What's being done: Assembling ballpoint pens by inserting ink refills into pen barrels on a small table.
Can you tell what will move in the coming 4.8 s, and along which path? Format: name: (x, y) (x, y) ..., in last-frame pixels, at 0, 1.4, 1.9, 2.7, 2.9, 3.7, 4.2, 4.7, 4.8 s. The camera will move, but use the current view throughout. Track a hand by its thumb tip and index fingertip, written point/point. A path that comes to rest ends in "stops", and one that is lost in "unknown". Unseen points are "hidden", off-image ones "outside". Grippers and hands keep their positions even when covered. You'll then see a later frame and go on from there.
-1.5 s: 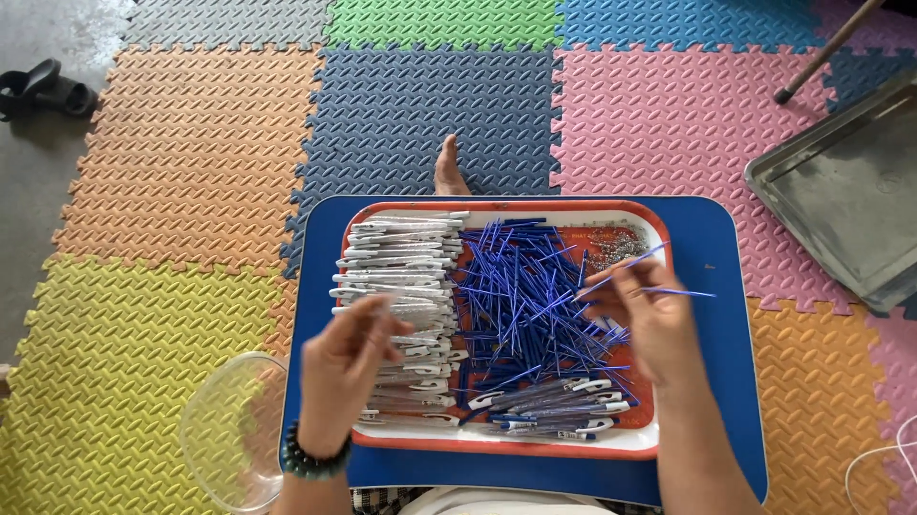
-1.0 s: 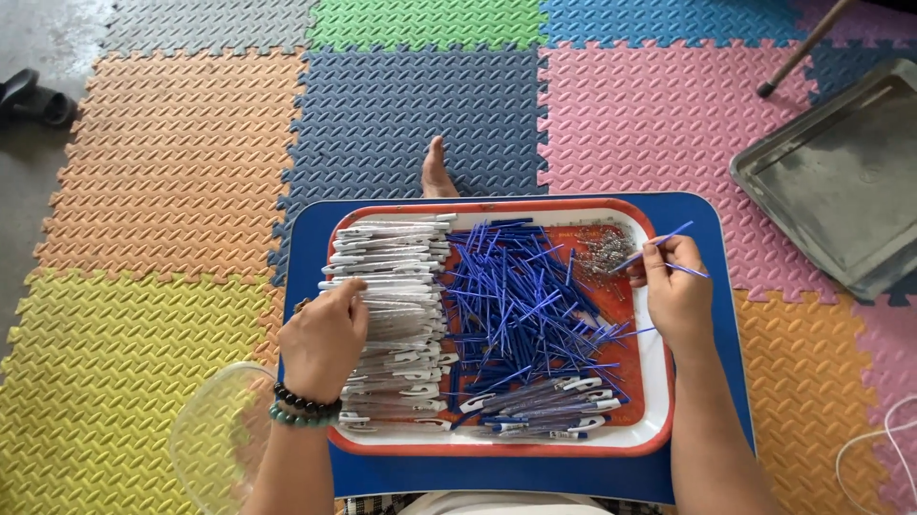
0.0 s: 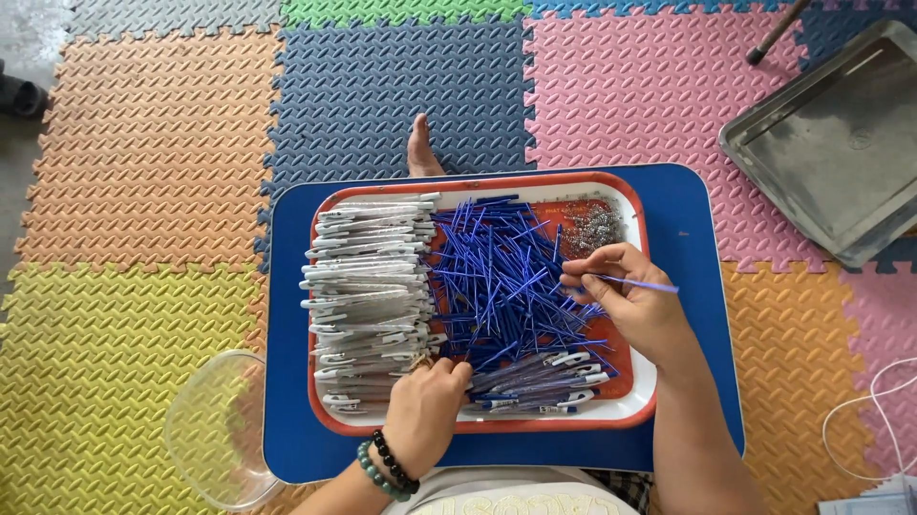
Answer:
clear pen barrel with white clip: (502, 378) (490, 340) (490, 340) (498, 358) (499, 374) (479, 382) (492, 399) (453, 373) (444, 373)
blue ink refill: (628, 280) (555, 318) (550, 332) (561, 294) (567, 294) (573, 289) (517, 287) (515, 302) (514, 302)
left hand: (459, 395)/(460, 382) (491, 348)/(480, 289) (493, 350)/(480, 290) (502, 365)/(502, 309) (502, 383)/(510, 326) (483, 381)/(486, 310) (498, 391)/(497, 314) (463, 342)/(466, 350) (457, 340)/(462, 349)
right hand: (585, 282)/(587, 267) (500, 334)/(504, 319) (496, 340)/(506, 328) (510, 309)/(500, 291) (515, 307)/(508, 308) (527, 308)/(539, 265) (510, 308)/(499, 311) (520, 298)/(508, 307) (519, 300)/(506, 309)

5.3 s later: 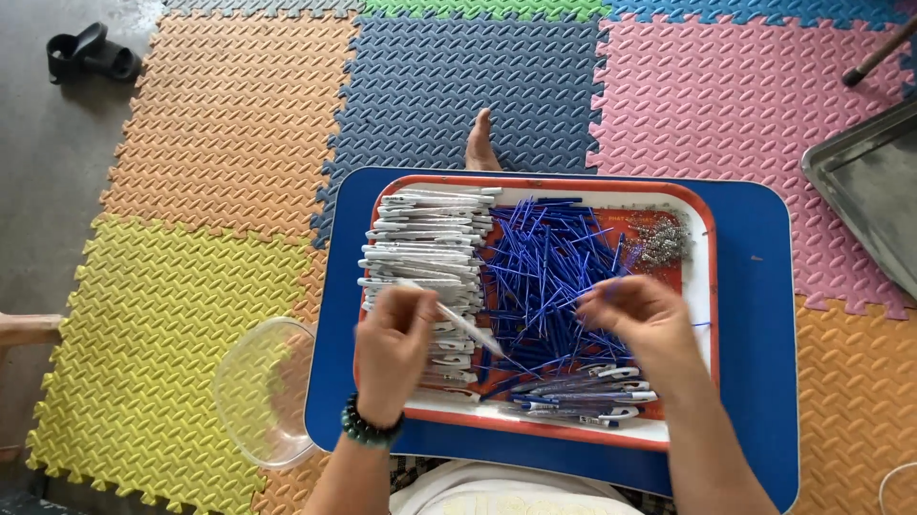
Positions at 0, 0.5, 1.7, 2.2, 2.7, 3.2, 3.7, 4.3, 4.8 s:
clear pen barrel with white clip: (451, 318) (421, 285) hidden hidden hidden hidden hidden hidden hidden
clear pen barrel with white clip: hidden hidden (560, 327) (533, 324) (537, 329) (520, 324) (539, 366) (516, 373) (494, 369)
blue ink refill: (613, 286) (677, 246) (727, 285) (608, 330) (607, 343) (613, 306) hidden hidden (556, 312)
left hand: (436, 298)/(434, 299) (404, 287)/(391, 282) (552, 354)/(563, 322) (530, 331)/(542, 296) (534, 345)/(545, 300) (518, 333)/(524, 291) (530, 380)/(555, 344) (510, 377)/(530, 329) (500, 347)/(520, 344)
right hand: (591, 313)/(596, 290) (663, 263)/(673, 254) (674, 291)/(680, 275) (555, 326)/(567, 314) (546, 332)/(564, 328) (562, 321)/(582, 279) (564, 303)/(564, 309) (607, 270)/(591, 267) (582, 282)/(554, 297)

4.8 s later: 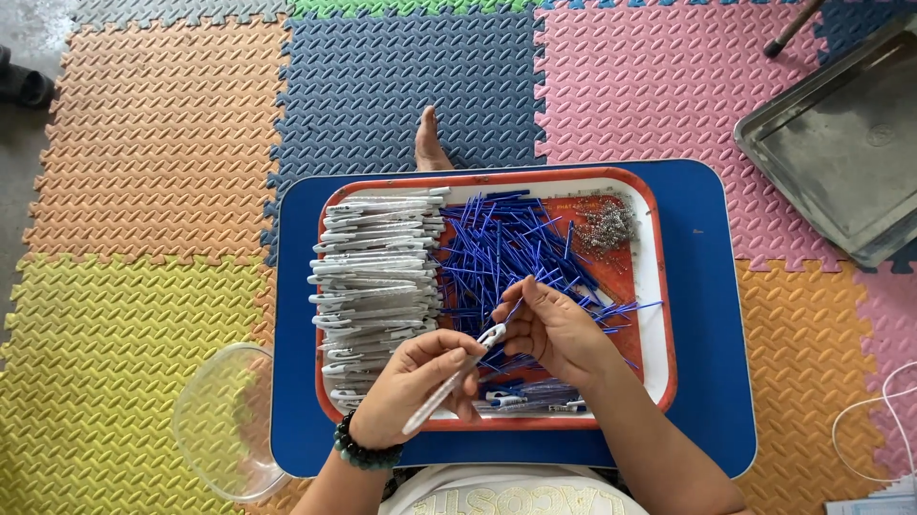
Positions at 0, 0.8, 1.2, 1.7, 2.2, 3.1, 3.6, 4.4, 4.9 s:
clear pen barrel with white clip: (454, 378) (380, 311) (372, 294) hidden hidden hidden hidden hidden hidden
clear pen barrel with white clip: hidden hidden hidden (549, 383) (512, 334) (496, 350) (495, 350) (498, 354) (502, 390)
blue ink refill: (513, 310) (692, 235) (674, 222) (696, 227) (643, 267) (559, 297) (559, 335) (577, 330) (595, 283)
left hand: (457, 354)/(478, 349) (377, 319)/(368, 305) (370, 308)/(359, 295) (517, 405)/(521, 391) (477, 349)/(474, 329) (492, 353)/(503, 315) (491, 350)/(502, 313) (493, 350)/(504, 317) (501, 387)/(520, 358)
right hand: (535, 278)/(509, 296) (707, 221)/(686, 226) (670, 213)/(653, 216) (714, 216)/(680, 221) (625, 269)/(620, 261) (535, 314)/(533, 305) (506, 345)/(519, 332) (526, 333)/(532, 311) (549, 286)/(535, 294)

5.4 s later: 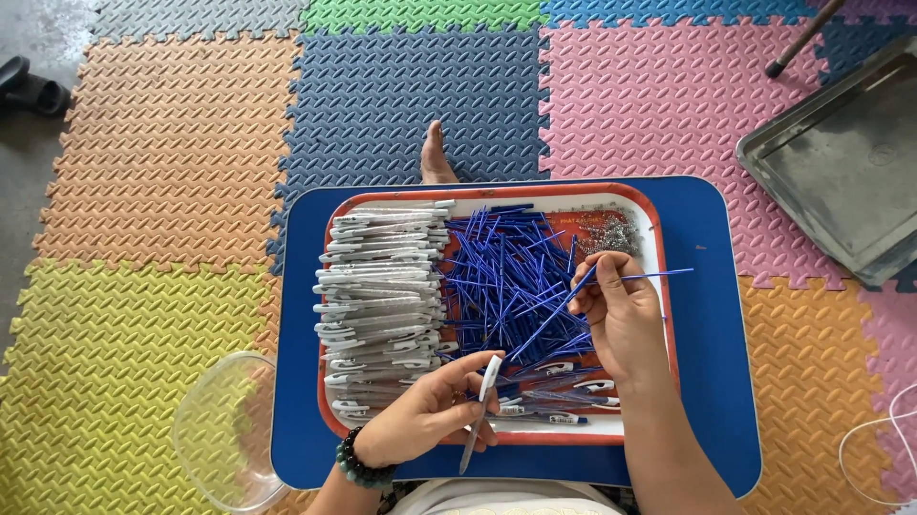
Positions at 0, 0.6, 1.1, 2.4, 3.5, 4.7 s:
clear pen barrel with white clip: (480, 412) (485, 404) (467, 396) hidden hidden hidden
clear pen barrel with white clip: hidden hidden hidden (521, 373) (491, 358) (483, 368)
blue ink refill: (645, 275) (590, 307) (550, 330) (677, 253) (554, 341) hidden
left hand: (477, 409)/(497, 353) (478, 379)/(499, 344) (463, 366)/(478, 350) (506, 409)/(511, 395) (489, 365)/(489, 305) (482, 373)/(479, 312)
right hand: (607, 261)/(593, 264) (515, 323)/(482, 327) (513, 343)/(496, 338) (631, 270)/(644, 258) (501, 352)/(507, 341) (515, 342)/(551, 254)

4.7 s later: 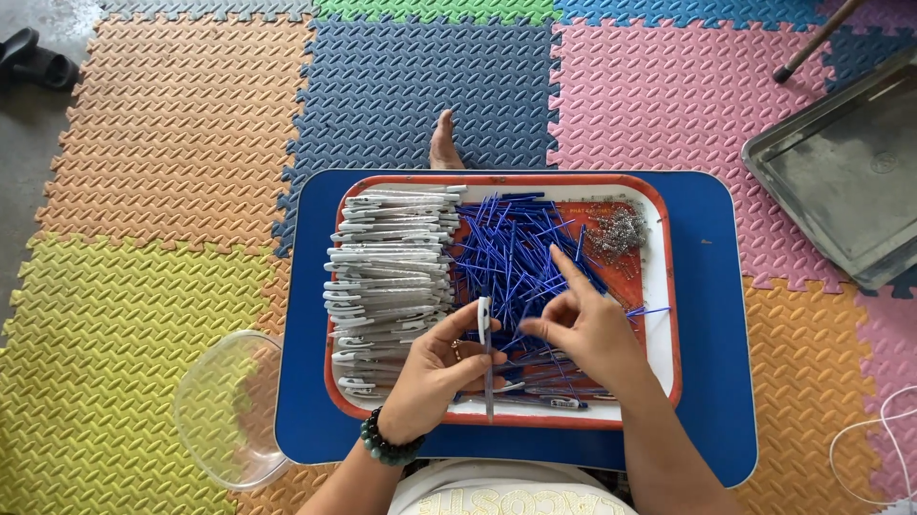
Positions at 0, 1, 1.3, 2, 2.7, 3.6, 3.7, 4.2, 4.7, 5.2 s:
clear pen barrel with white clip: (487, 358) (490, 389) (495, 391) (434, 375) (392, 331) hidden hidden hidden hidden hidden
clear pen barrel with white clip: hidden hidden hidden (525, 401) (525, 401) (528, 405) (528, 408) (486, 340) (496, 344) (493, 344)
blue ink refill: hidden (572, 266) (570, 270) (566, 279) (672, 225) (681, 236) (680, 238) (602, 284) (560, 338) (557, 357)
left hand: (486, 362)/(485, 302) (485, 398)/(509, 340) (496, 381)/(504, 311) (417, 352)/(432, 327) (371, 342)/(362, 328) (544, 410)/(542, 404) (539, 414)/(549, 406) (489, 335)/(500, 309) (494, 351)/(493, 307) (494, 354)/(491, 306)
right hand: (520, 332)/(558, 247) (569, 270)/(555, 267) (517, 319)/(504, 320) (574, 275)/(567, 269) (662, 224)/(667, 222) (673, 239)/(669, 237) (675, 241)/(669, 239) (560, 306)/(569, 294) (506, 345)/(516, 335) (503, 347)/(512, 339)

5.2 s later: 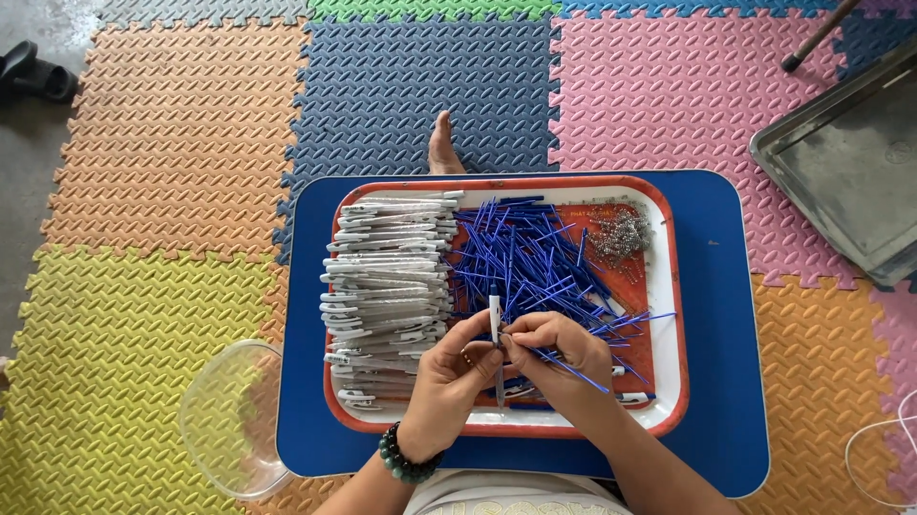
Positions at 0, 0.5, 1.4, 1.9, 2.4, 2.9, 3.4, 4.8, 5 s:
clear pen barrel with white clip: (497, 352) (491, 357) (501, 401) (494, 399) (481, 406) (502, 427) (489, 393) (392, 319) (391, 322)
blue ink refill: (562, 365) (561, 294) hidden hidden hidden hidden hidden hidden hidden
blue ink refill: hidden hidden (572, 308) (556, 297) (586, 285) (559, 327) (533, 368) hidden hidden
left hand: (498, 362)/(495, 313) (488, 360)/(489, 314) (500, 404)/(517, 359) (490, 390)/(495, 320) (478, 394)/(485, 325) (501, 407)/(513, 341) (485, 367)/(502, 359) (387, 329)/(377, 329) (461, 348)/(456, 345)
right hand: (507, 355)/(517, 347) (527, 349)/(537, 286) (633, 261)/(617, 257) (622, 259)/(607, 258) (635, 263)/(625, 261) (584, 283)/(568, 312) (531, 328)/(497, 333) (612, 373)/(604, 350) (613, 369)/(609, 354)

